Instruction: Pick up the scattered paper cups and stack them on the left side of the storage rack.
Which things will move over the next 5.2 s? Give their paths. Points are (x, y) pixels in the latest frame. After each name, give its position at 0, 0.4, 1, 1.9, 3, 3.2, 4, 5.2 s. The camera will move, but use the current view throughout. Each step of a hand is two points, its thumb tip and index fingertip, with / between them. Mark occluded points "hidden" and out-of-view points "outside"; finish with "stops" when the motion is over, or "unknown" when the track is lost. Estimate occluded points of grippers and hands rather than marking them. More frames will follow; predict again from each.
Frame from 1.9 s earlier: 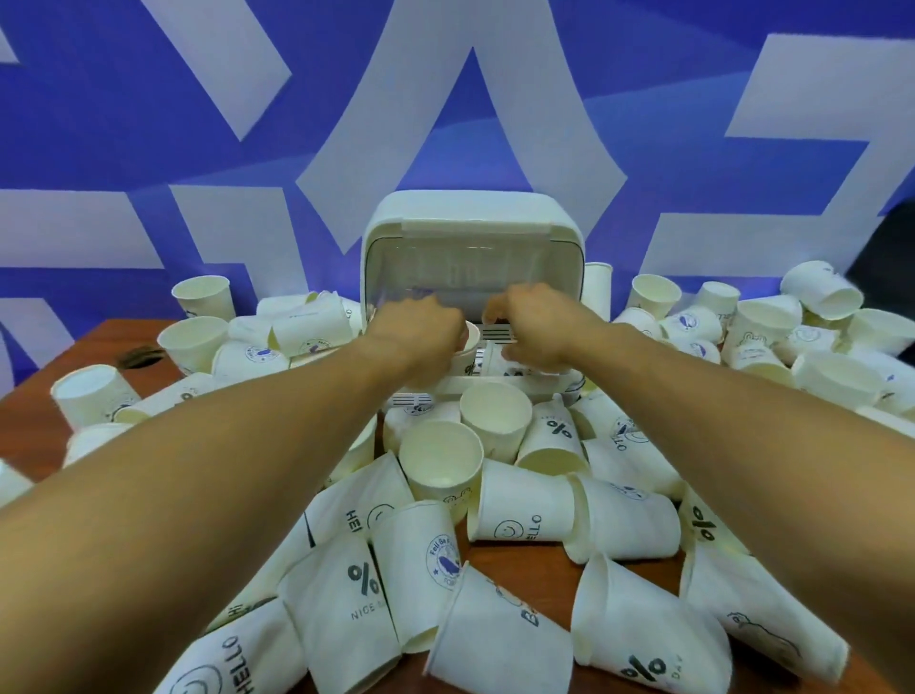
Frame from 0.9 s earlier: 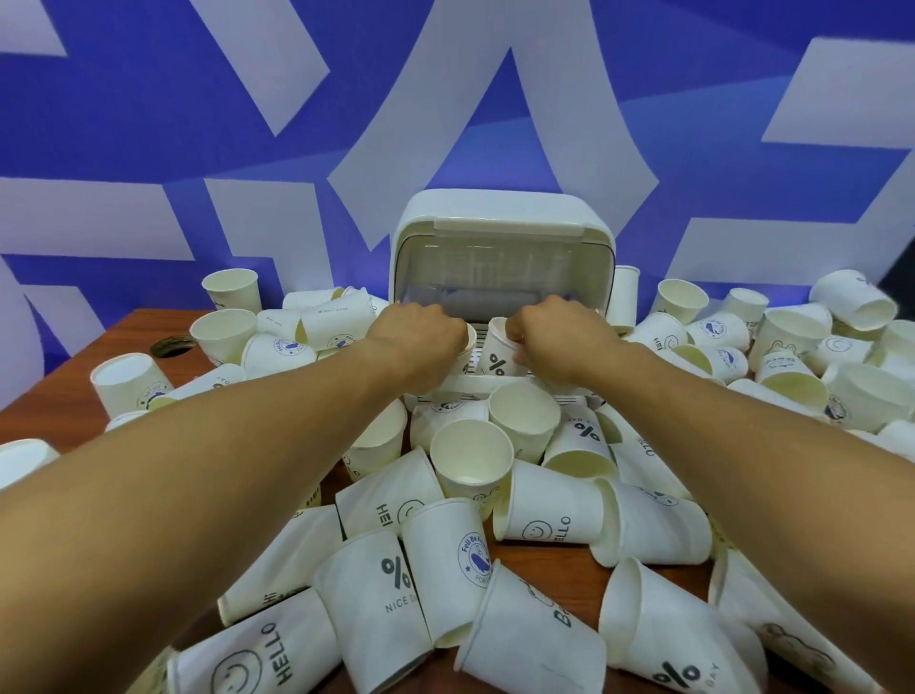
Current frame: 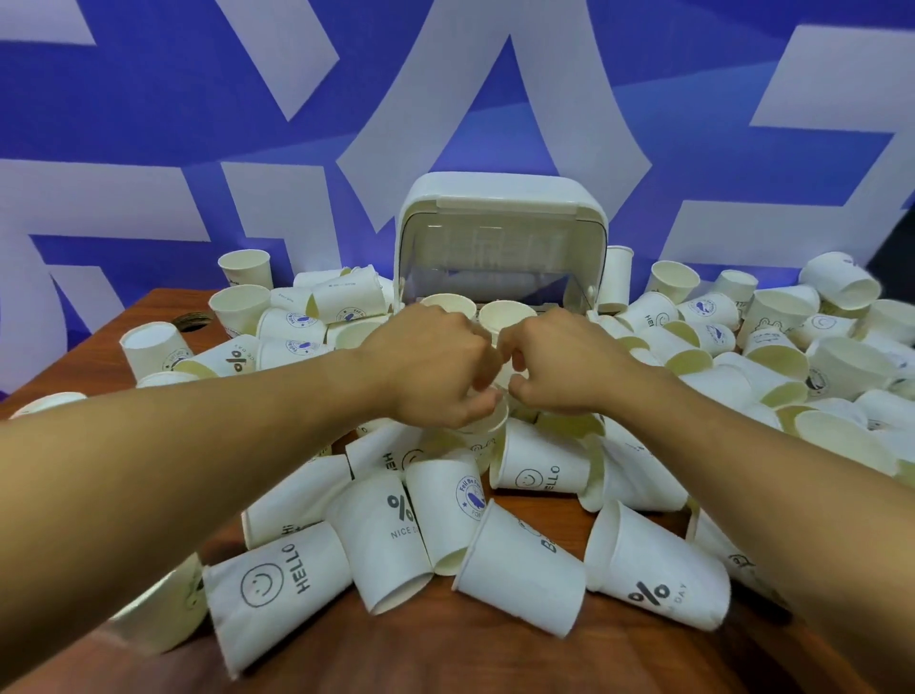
white paper cup with cartoon drawing: (479, 426) (480, 431) (465, 311) (454, 270) (460, 314) (461, 313) (451, 318) (451, 318)
white paper cup with small print: (512, 389) (508, 380) (520, 302) (502, 299) (503, 316) (499, 315) (507, 324) (507, 324)
white HELLO smiley paper cup: (274, 588) (274, 588) (274, 588) (274, 588) (274, 588) (274, 588) (292, 599) (279, 604)
white paper cup with black lettering: (520, 568) (520, 568) (520, 568) (520, 568) (520, 568) (520, 568) (513, 579) (519, 652)
left hand: (499, 387)/(467, 386) (499, 412)/(461, 410) (475, 285)/(459, 293) (440, 259)/(450, 259) (439, 318)/(447, 322) (440, 336)/(467, 311) (382, 537)/(356, 479) (265, 595)/(243, 578)
right hand: (514, 378)/(498, 359) (519, 396)/(512, 397) (527, 292)/(524, 289) (504, 295)/(497, 300) (515, 330)/(487, 309) (495, 336)/(486, 295) (450, 550)/(444, 475) (472, 624)/(532, 580)

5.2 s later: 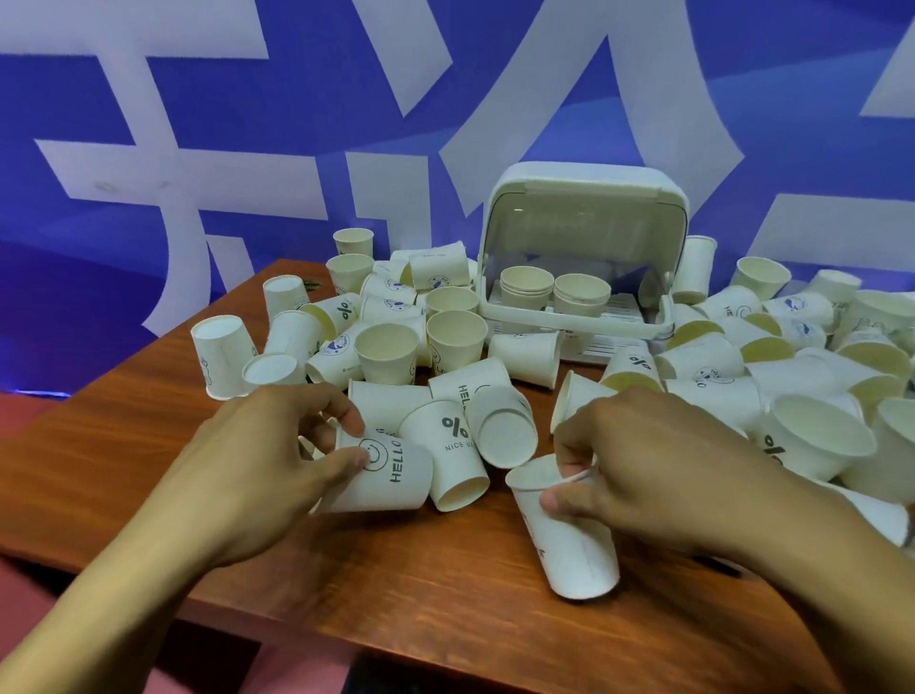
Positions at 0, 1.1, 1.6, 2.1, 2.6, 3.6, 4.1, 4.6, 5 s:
white HELLO smiley paper cup: (375, 471) (524, 221) (537, 232) (538, 276) (534, 268) stops
white paper cup with black lettering: (565, 527) (600, 265) (586, 231) (572, 271) (584, 261) (584, 261) (584, 261) (584, 261) hidden
white percent NICE DAY paper cup: (446, 452) (446, 452) (446, 452) (446, 452) (446, 452) (493, 404) (546, 231) (541, 217) (538, 224)
white paper cup with blue logo: (502, 425) (502, 425) (502, 425) (502, 425) (502, 425) (562, 453) (597, 246) (582, 259) (577, 278)
left hand: (370, 450)/(356, 434) (513, 198)/(502, 167) (522, 213)/(533, 210) (518, 270)/(525, 283) (540, 292)/(546, 281) (522, 380)/(486, 372) (546, 206)/(543, 214) (542, 202)/(531, 209) (532, 215)/(532, 210)
right hand: (528, 493)/(581, 474) (614, 238)/(626, 257) (589, 221)/(592, 228) (589, 284)/(585, 290) (541, 304)/(540, 284) (551, 410)/(569, 409) (598, 228)/(613, 238) (595, 255)/(597, 264) (598, 286)/(591, 294)

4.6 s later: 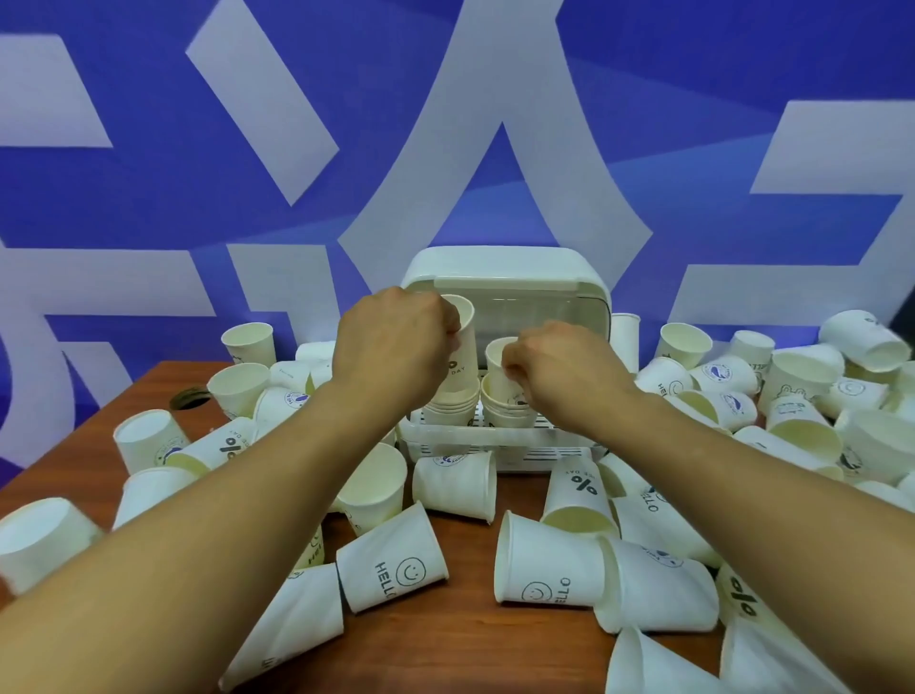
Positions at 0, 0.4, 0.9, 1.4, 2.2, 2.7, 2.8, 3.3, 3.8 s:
white percent NICE DAY paper cup: (453, 345) (451, 352) (457, 390) (448, 390) stops
white paper cup with faint logo: (455, 485) (455, 485) (455, 485) (455, 485) (471, 476) (464, 337) (449, 331) (433, 334) (453, 350)
white HELLO smiley paper cup: (549, 562) (549, 562) (549, 562) (549, 562) (543, 552) (516, 398) (513, 365) (506, 377) (505, 385)
left hand: (454, 319)/(444, 322) (444, 330)/(445, 321) (439, 393)/(458, 391) (477, 448)/(499, 432) (471, 467)/(481, 466) (471, 340)/(465, 336) (456, 325)/(451, 319) (430, 313)/(427, 306) (448, 336)/(448, 331)
right hand: (521, 368)/(525, 378) (530, 397)/(523, 406) (529, 405)/(518, 409) (500, 468)/(487, 444) (525, 534)/(507, 520) (534, 377)/(539, 376) (531, 357)/(536, 356) (518, 373)/(512, 380) (531, 401)/(518, 404)

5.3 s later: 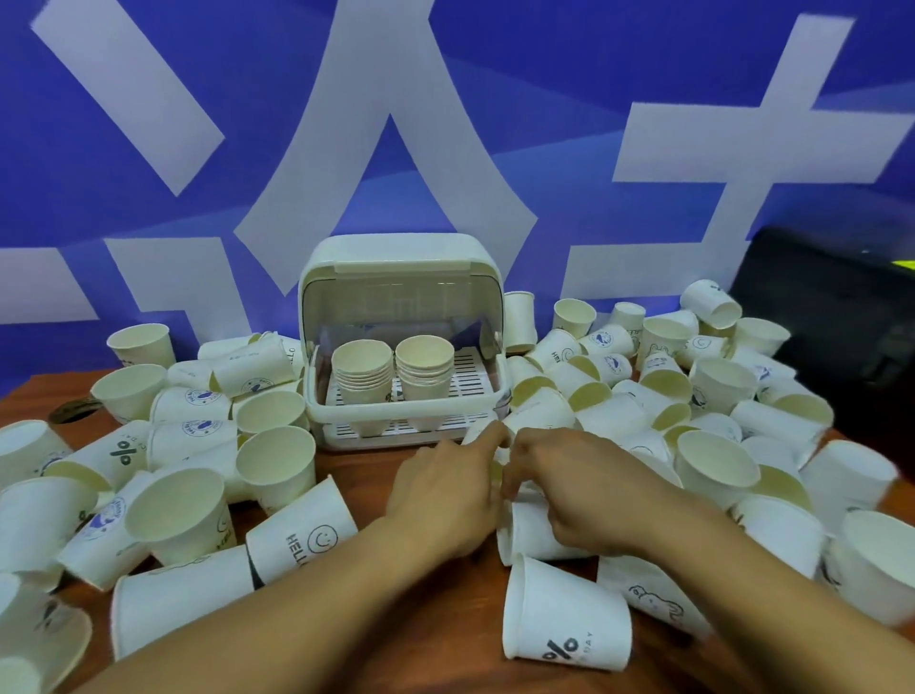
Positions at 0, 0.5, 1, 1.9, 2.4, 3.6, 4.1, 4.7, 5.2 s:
white percent NICE DAY paper cup: (488, 441) (453, 431) (449, 414) (388, 293) (356, 306) (360, 358) (360, 358) (360, 358) hidden
white paper cup with blue logo: (540, 529) (520, 531) (490, 503) (446, 338) (427, 334) (422, 354) stops
white percent NICE DAY paper cup: (566, 615) (566, 615) (566, 615) hidden hidden hidden outside outside (401, 392)
white paper cup with Hi cartoon: (655, 591) (655, 591) (655, 591) (655, 591) (655, 591) (655, 591) (655, 591) (604, 620) (471, 362)
left hand: (505, 483)/(510, 450) (469, 443)/(470, 435) (450, 410)/(444, 398) (379, 293)/(363, 248) (354, 294)/(353, 288) unknown
right hand: (549, 503)/(497, 492) (535, 518)/(477, 512) (525, 482)/(518, 478) (475, 327)/(471, 326) (442, 332)/(435, 336) (488, 400)/(482, 388) (607, 564)/(624, 544) (613, 605)/(610, 563) (474, 368)/(475, 323)

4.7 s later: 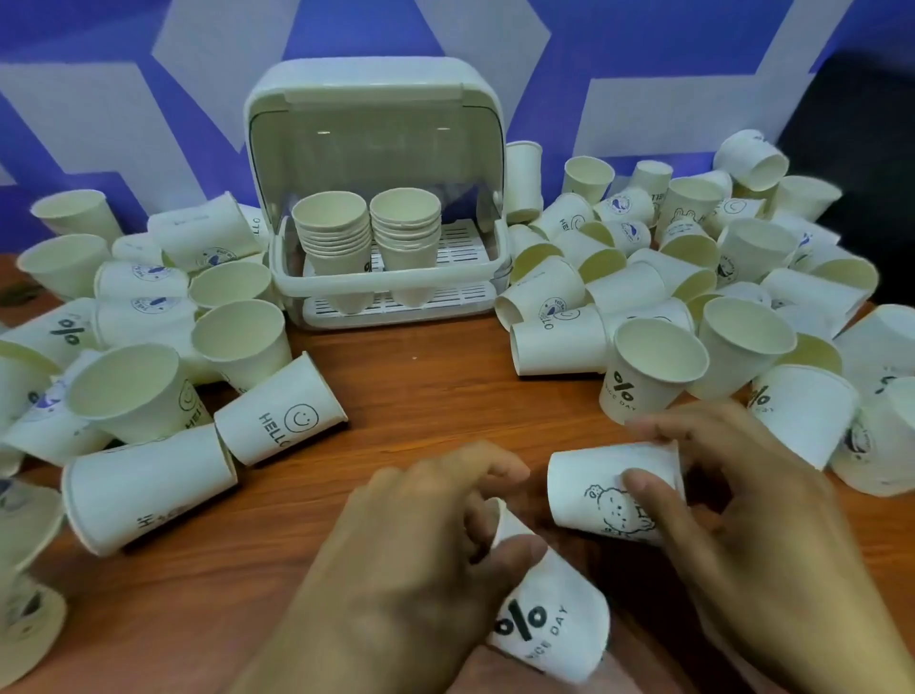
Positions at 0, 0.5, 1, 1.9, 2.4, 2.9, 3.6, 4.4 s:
white percent NICE DAY paper cup: (543, 598) (366, 229) (309, 114) (318, 160) (341, 205) (317, 191) stops
white paper cup with Hi cartoon: (616, 491) (468, 191) (408, 125) (393, 204) (389, 203) (389, 191) stops
white HELLO smiley paper cup: (280, 411) (280, 411) (280, 411) (280, 411) (280, 411) (271, 391) (364, 313) (409, 123)
white HELLO smiley paper cup: (242, 342) (242, 342) (242, 342) (242, 342) (242, 342) (242, 342) (246, 351) (272, 231)
left hand: (554, 541)/(545, 462) (359, 208)/(357, 171) (316, 115)/(320, 95) (316, 142)/(327, 124) (349, 178)/(346, 167) (291, 171)/(294, 178) (317, 319)/(270, 297) (273, 216)/(279, 203)
right hand: (626, 476)/(626, 433) (469, 199)/(469, 130) (409, 132)/(392, 85) (380, 210)/(366, 204) (364, 205)/(362, 188) (260, 370)/(306, 341) (357, 294)/(350, 265) (424, 144)/(420, 111)

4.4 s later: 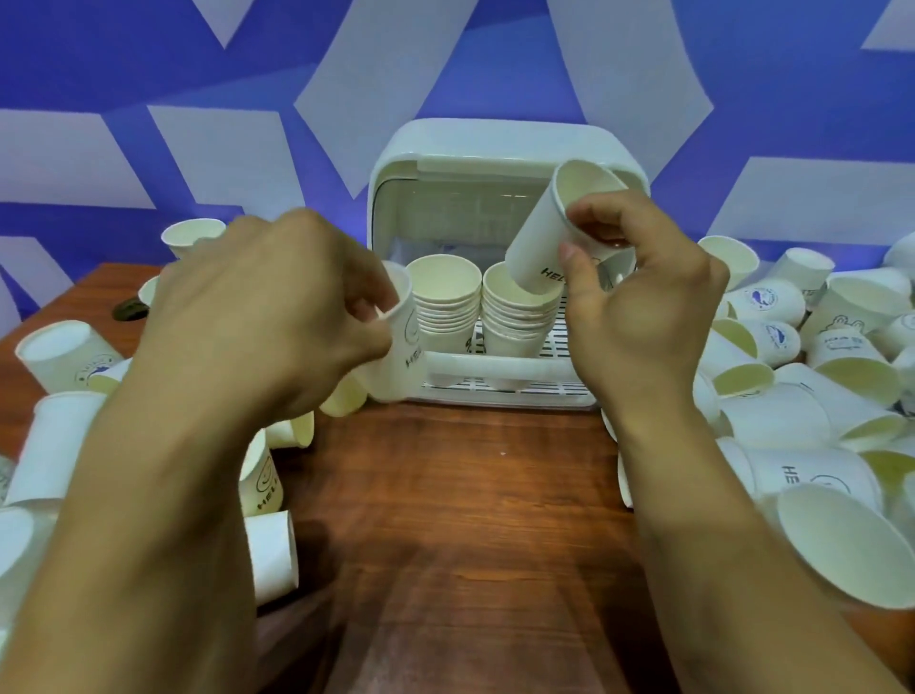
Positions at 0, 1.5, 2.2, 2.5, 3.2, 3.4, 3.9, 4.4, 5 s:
white HELLO smiley paper cup: (563, 226) (520, 286) stops
white HELLO smiley paper cup: (390, 333) (446, 270) (446, 275) stops
white HELLO smiley paper cup: (732, 472) (732, 472) (732, 472) (732, 472) (711, 499) (669, 508) (631, 380) (451, 235) (422, 189)
white percent NICE DAY paper cup: (844, 547) (844, 547) (844, 547) (844, 547) (802, 554) (795, 564) (703, 492) (563, 278) (524, 237)
left hand: (392, 313)/(402, 300) (424, 286)/(452, 268) (512, 288)/(527, 260) (611, 348)/(627, 331) (689, 518)/(746, 446) (675, 528)/(702, 456) (658, 358)/(639, 350) (474, 214)/(470, 215) (434, 179)/(437, 167)
right hand: (572, 245)/(576, 210) (512, 305)/(497, 289) (530, 282)/(526, 260) (633, 353)/(635, 321) (781, 598)/(788, 544) (794, 594)/(786, 552) (729, 487)/(715, 441) (577, 257)/(562, 225) (540, 226)/(529, 201)

